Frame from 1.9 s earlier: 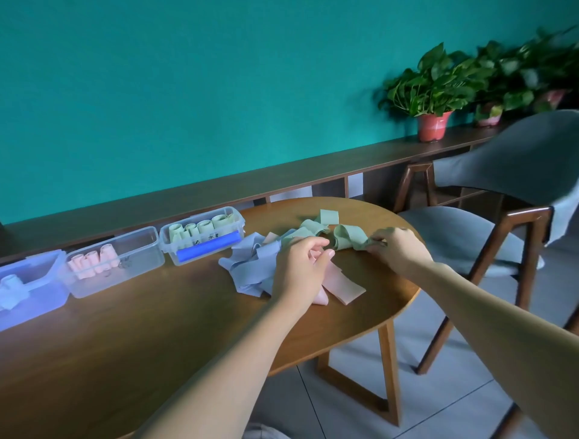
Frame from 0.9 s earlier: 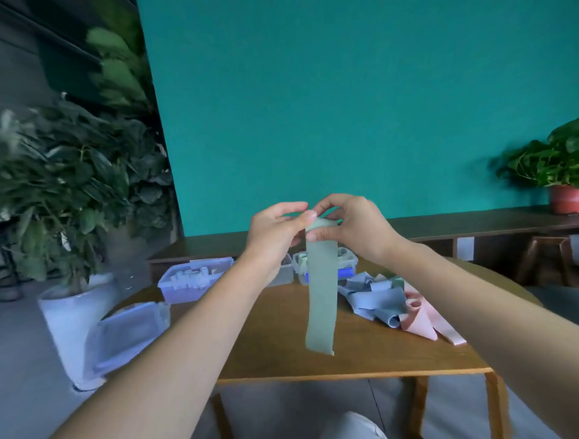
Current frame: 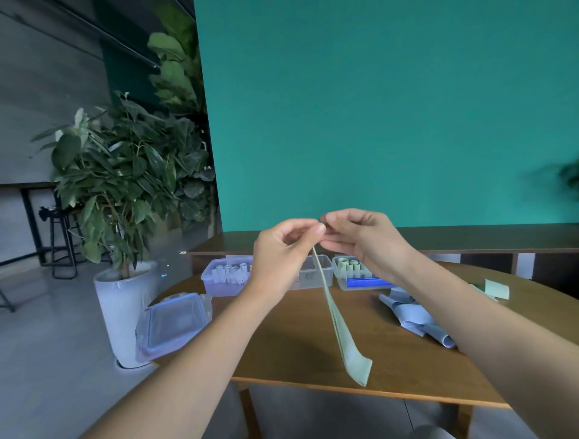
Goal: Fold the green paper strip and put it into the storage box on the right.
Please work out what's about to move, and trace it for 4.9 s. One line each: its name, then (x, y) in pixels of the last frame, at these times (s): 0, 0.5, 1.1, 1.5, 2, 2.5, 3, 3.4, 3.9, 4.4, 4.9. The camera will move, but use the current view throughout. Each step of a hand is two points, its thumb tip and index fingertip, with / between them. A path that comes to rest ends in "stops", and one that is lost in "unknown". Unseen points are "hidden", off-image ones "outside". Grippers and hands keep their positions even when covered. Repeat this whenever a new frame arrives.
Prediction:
green strip: (337, 315) (308, 297) (309, 335) (309, 342) (307, 336) (305, 329) stops
left hand: (320, 229)/(318, 224) (308, 225)/(308, 224) (303, 278)/(303, 278) (295, 287)/(296, 289) (290, 309)/(290, 302) (304, 362)/(304, 352) (309, 376)/(305, 371) (306, 366)/(300, 371) (305, 367)/(305, 364) (308, 372)/(309, 371) (306, 363)/(304, 368)
right hand: (328, 221)/(322, 222) (327, 226)/(327, 230) (315, 278)/(317, 280) (307, 288)/(310, 291) (312, 310)/(313, 303) (317, 370)/(317, 363) (319, 379)/(319, 373) (318, 370)/(324, 373) (317, 372)/(322, 365) (318, 379)/(315, 373) (315, 368)/(320, 368)

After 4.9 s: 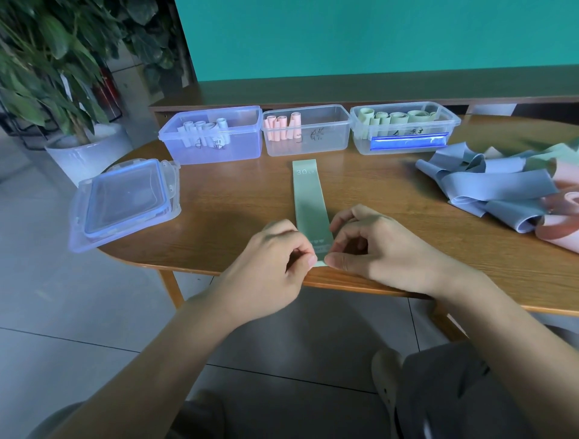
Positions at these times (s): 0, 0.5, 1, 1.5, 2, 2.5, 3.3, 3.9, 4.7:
green strip: (310, 208) (310, 208) (310, 207) (310, 205) (310, 204) (310, 203) (309, 199) (307, 195) (307, 189)
left hand: (312, 255)/(308, 260) (309, 252)/(315, 257) (310, 253)/(313, 253) (311, 249)/(309, 246) (311, 245)/(307, 249) (310, 240)/(311, 233) (311, 232)/(312, 224) (308, 227)/(312, 221) (304, 222)/(307, 203)
right hand: (325, 261)/(333, 262) (327, 255)/(333, 250) (329, 261)/(328, 256) (332, 250)/(333, 254) (330, 251)/(324, 248) (329, 241)/(326, 243) (331, 233)/(320, 231) (330, 233)/(317, 226) (327, 223)/(312, 206)

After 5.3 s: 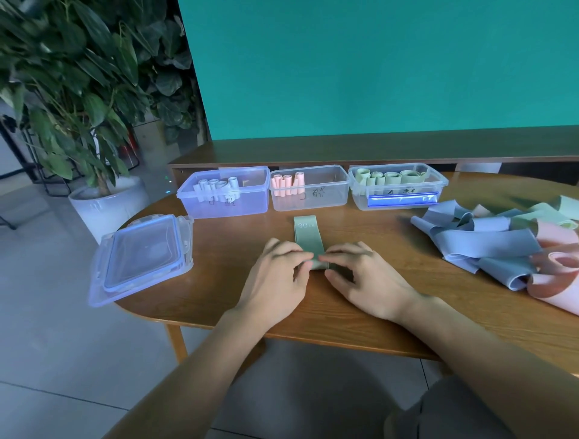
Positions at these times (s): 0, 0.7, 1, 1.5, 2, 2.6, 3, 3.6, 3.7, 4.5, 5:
green strip: (309, 242) (309, 239) (309, 236) (308, 234) (308, 231) (308, 228) (308, 225) (307, 220) (308, 220) (303, 212) (314, 210)
left hand: (306, 262)/(310, 256) (306, 258)/(309, 247) (306, 258)/(308, 240) (304, 252)/(308, 235) (303, 247)/(306, 230) (303, 238)/(306, 222) (302, 233)/(305, 218) (304, 228)/(305, 210) (305, 228)/(305, 210) (306, 216)/(303, 200) (315, 215)/(313, 202)
right hand: (327, 271)/(317, 258) (325, 261)/(314, 249) (328, 258)/(316, 249) (328, 252)/(314, 235) (325, 246)/(313, 230) (324, 238)/(311, 222) (322, 235)/(311, 218) (321, 230)/(309, 212) (321, 229)/(309, 209) (312, 214)/(305, 204) (321, 212)/(318, 202)

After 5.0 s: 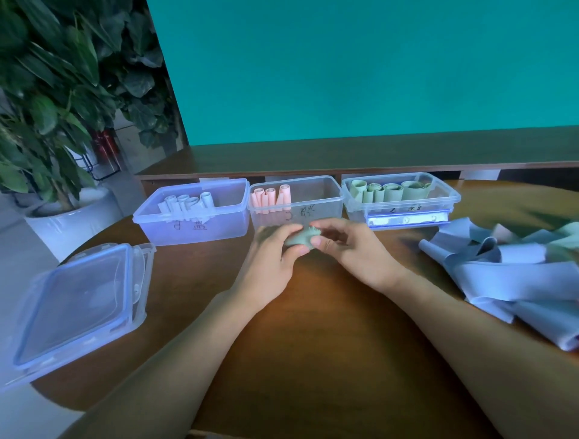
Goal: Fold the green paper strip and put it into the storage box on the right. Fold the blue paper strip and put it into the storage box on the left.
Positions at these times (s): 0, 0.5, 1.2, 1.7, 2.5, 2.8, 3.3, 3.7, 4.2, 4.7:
green strip: (303, 237) (383, 219) (376, 190) (361, 194) hidden hidden (394, 191) (394, 191) hidden hidden
blue strip: (518, 280) (518, 280) (518, 280) (518, 280) (518, 280) (518, 280) (518, 280) (482, 283) (512, 267) (459, 337)
left hand: (304, 242)/(301, 225) (378, 222)/(376, 206) (374, 205)/(358, 193) (378, 209)/(359, 191) (378, 212)/(357, 191) (377, 211)/(357, 191) (411, 216)/(402, 197) (479, 278)/(480, 259) (542, 224)/(536, 203) (532, 173)/(501, 96)
right hand: (312, 239)/(307, 226) (397, 219)/(393, 214) (379, 184)/(382, 180) (357, 199)/(368, 197) (366, 200)/(367, 194) (370, 200)/(371, 192) (434, 188)/(439, 186) (530, 278)/(520, 277) (544, 270)/(552, 236) outside

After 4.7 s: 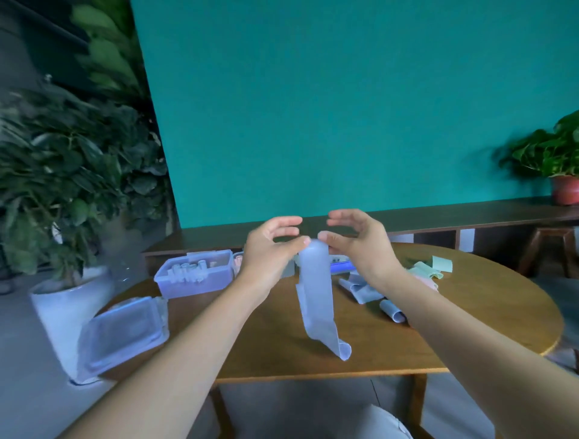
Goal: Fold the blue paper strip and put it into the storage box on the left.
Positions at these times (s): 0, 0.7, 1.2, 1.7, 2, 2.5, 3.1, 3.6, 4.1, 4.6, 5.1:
blue strip: (318, 299) (255, 327) (275, 318) (261, 323) (270, 328) (277, 303) (281, 344) (278, 339) (270, 323) stops
left hand: (308, 237)/(300, 220) (254, 247)/(249, 225) (249, 232)/(245, 223) (253, 248)/(251, 241) (263, 255)/(262, 250) (258, 227)/(258, 225) (263, 281)/(263, 279) (256, 282)/(252, 277) (260, 323)/(261, 313) (263, 369)/(264, 358) (272, 365)/(271, 360)
right hand: (321, 233)/(329, 219) (268, 242)/(281, 214) (268, 263)/(278, 233) (268, 246)/(272, 237) (275, 251)/(281, 244) (274, 223)/(276, 219) (274, 288)/(276, 282) (271, 283)/(278, 276) (279, 325)/(277, 321) (283, 368)/(283, 360) (282, 365)/(279, 360)

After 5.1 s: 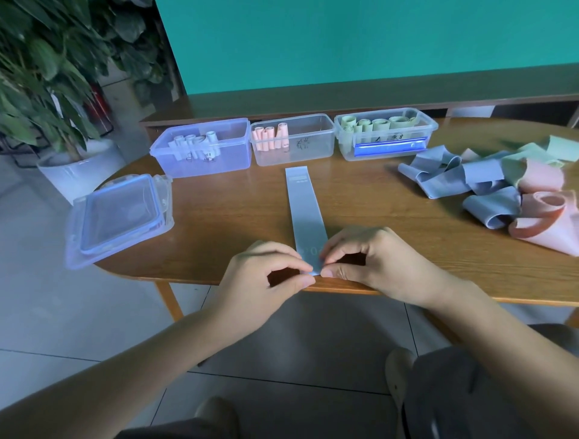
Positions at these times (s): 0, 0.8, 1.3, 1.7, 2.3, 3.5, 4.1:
left hand: (311, 276)/(309, 266) (307, 260)/(297, 267) (302, 262)/(310, 265) (312, 268)/(310, 267) (307, 256)/(303, 261) (308, 251)/(310, 251) (306, 251)/(307, 243)
right hand: (325, 274)/(320, 267) (324, 264)/(330, 268) (326, 263)/(320, 262) (328, 274)/(322, 268) (319, 258)/(328, 260) (323, 251)/(321, 251) (321, 248)/(319, 246)

